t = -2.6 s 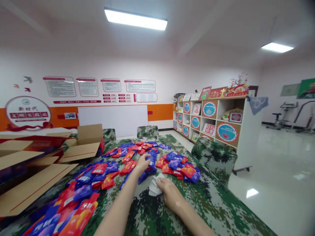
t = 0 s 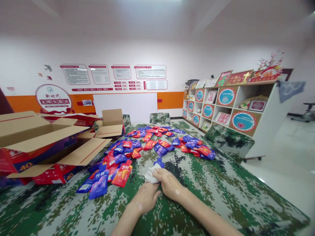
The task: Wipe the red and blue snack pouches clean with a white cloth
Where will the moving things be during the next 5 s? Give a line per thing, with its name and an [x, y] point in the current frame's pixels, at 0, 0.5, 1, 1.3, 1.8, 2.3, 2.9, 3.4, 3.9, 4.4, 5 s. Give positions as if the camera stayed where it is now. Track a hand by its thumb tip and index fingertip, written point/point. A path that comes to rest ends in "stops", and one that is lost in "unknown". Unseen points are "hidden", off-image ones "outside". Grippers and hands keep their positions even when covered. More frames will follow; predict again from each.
white cloth: [152, 174] [152, 171] [155, 161] [150, 177] [153, 163] [160, 159] [173, 166] [173, 166] [173, 165] [150, 179] [152, 163]
blue snack pouch: [158, 165] [159, 163] [158, 173] [158, 168] [157, 174] [160, 174] [156, 165] [158, 171] [158, 171] [157, 168] [157, 174]
left hand: [160, 193]/[163, 184] [160, 193]/[163, 181] [160, 193]/[163, 178] [160, 193]/[163, 185] [160, 193]/[163, 178] [165, 187]/[161, 175] [154, 171]/[157, 162] [155, 178]/[158, 170] [156, 185]/[161, 171] [157, 194]/[160, 187] [156, 194]/[161, 181]
right hand: [160, 182]/[150, 173] [161, 180]/[153, 173] [160, 165]/[155, 162] [158, 186]/[148, 177] [158, 168]/[153, 164] [171, 165]/[161, 156] [184, 170]/[174, 162] [185, 171]/[175, 163] [184, 171]/[175, 163] [160, 185]/[149, 179] [158, 166]/[153, 163]

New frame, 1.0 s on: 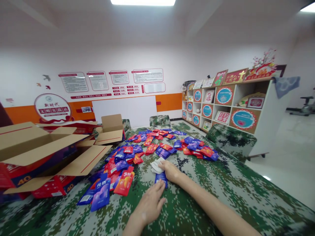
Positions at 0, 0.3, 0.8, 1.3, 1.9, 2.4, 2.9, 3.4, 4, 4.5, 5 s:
white cloth: [158, 165] [154, 184] [155, 168] [162, 163] [176, 169] [177, 169] [177, 169] [154, 186] [155, 167] [155, 183] hidden
blue snack pouch: [161, 178] [161, 173] [160, 179] [164, 179] [159, 170] [161, 176] [161, 176] [160, 173] [160, 179] [160, 171] [160, 178]
left hand: [165, 200]/[167, 184] [165, 200]/[167, 191] [165, 200]/[167, 183] [170, 193]/[165, 180] [157, 176]/[160, 167] [158, 184]/[162, 175] [161, 191]/[164, 176] [162, 201]/[165, 193] [161, 201]/[164, 187] [162, 201]/[165, 192] [161, 201]/[165, 186]
right hand: [163, 169]/[157, 166] [162, 192]/[152, 184] [161, 173]/[156, 169] [175, 168]/[163, 160] [188, 173]/[177, 165] [189, 174]/[178, 166] [188, 174]/[178, 166] [164, 191]/[152, 185] [161, 170]/[155, 168] [165, 189]/[153, 183] unknown

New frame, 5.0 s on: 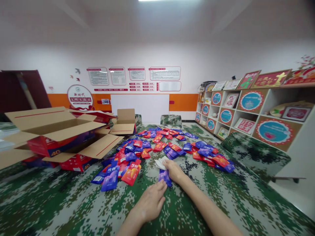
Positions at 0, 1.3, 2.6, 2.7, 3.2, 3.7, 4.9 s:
blue snack pouch: [165, 176] [159, 166] [117, 162] stops
red snack pouch: [160, 147] [160, 147] [162, 145] [162, 145] [161, 145] [168, 163] [167, 174]
left hand: [163, 200]/[169, 186] [159, 176]/[163, 170] [159, 153]/[160, 143] [160, 152]/[162, 143] [157, 150]/[160, 147] [160, 171]/[166, 161] [172, 198]/[174, 183]

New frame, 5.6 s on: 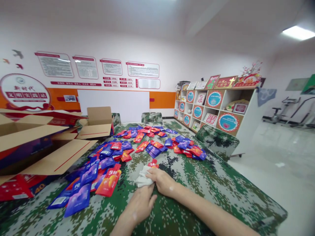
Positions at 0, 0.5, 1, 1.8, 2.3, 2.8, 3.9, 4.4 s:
white cloth: [144, 177] [148, 164] [145, 177] [165, 164] [168, 166] [168, 166] [160, 164] [136, 180]
red snack pouch: [153, 165] [152, 176] [154, 167] [156, 172] [155, 167] hidden [145, 173] [145, 167]
left hand: [155, 197]/[157, 184] [156, 197]/[158, 182] [156, 196]/[159, 187] [158, 192]/[160, 175] [155, 176]/[154, 160] unknown
right hand: [154, 183]/[143, 176] [155, 165]/[148, 161] [154, 183]/[145, 176] [174, 167]/[164, 161] [180, 171]/[169, 164] [180, 172]/[169, 165] [172, 169]/[161, 162] [147, 185]/[137, 178]

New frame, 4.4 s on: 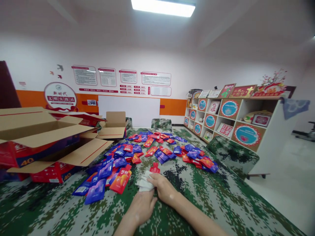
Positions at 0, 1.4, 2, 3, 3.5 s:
white cloth: [146, 182] [149, 166] [173, 173] stops
red snack pouch: [154, 170] [152, 179] [156, 174] [113, 161] [112, 160]
left hand: [156, 199]/[157, 189] [156, 199]/[157, 183] [161, 188]/[159, 173] [114, 171]/[115, 162] [117, 169]/[116, 159]
right hand: [155, 187]/[147, 179] [155, 167]/[149, 163] [185, 179]/[175, 171] stops

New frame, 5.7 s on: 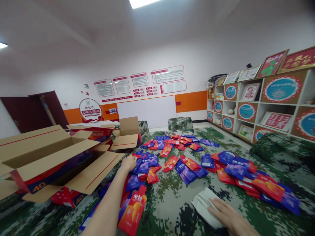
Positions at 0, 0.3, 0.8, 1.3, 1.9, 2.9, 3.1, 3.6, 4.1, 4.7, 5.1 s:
white cloth: [208, 206] [207, 207] [209, 209] [209, 209] [209, 209] [193, 201] [170, 226] [171, 217] [175, 202] [173, 212] [185, 203]
red snack pouch: [171, 163] [171, 163] [174, 162] [172, 160] [184, 207] [181, 224] outside [185, 213] [178, 225] [183, 232] [181, 226]
left hand: [137, 158]/[136, 161] [140, 157]/[139, 158] [177, 171]/[173, 162] [167, 166]/[171, 159] [176, 230]/[183, 205] outside outside outside outside outside outside
right hand: [229, 226]/[210, 209] [229, 226]/[210, 210] [232, 228]/[211, 211] [234, 229]/[211, 211] [236, 232]/[210, 211] [217, 222]/[195, 200] outside/[172, 221] [188, 233]/[173, 216] [184, 214]/[171, 203] [188, 227]/[175, 210] [203, 214]/[186, 197]

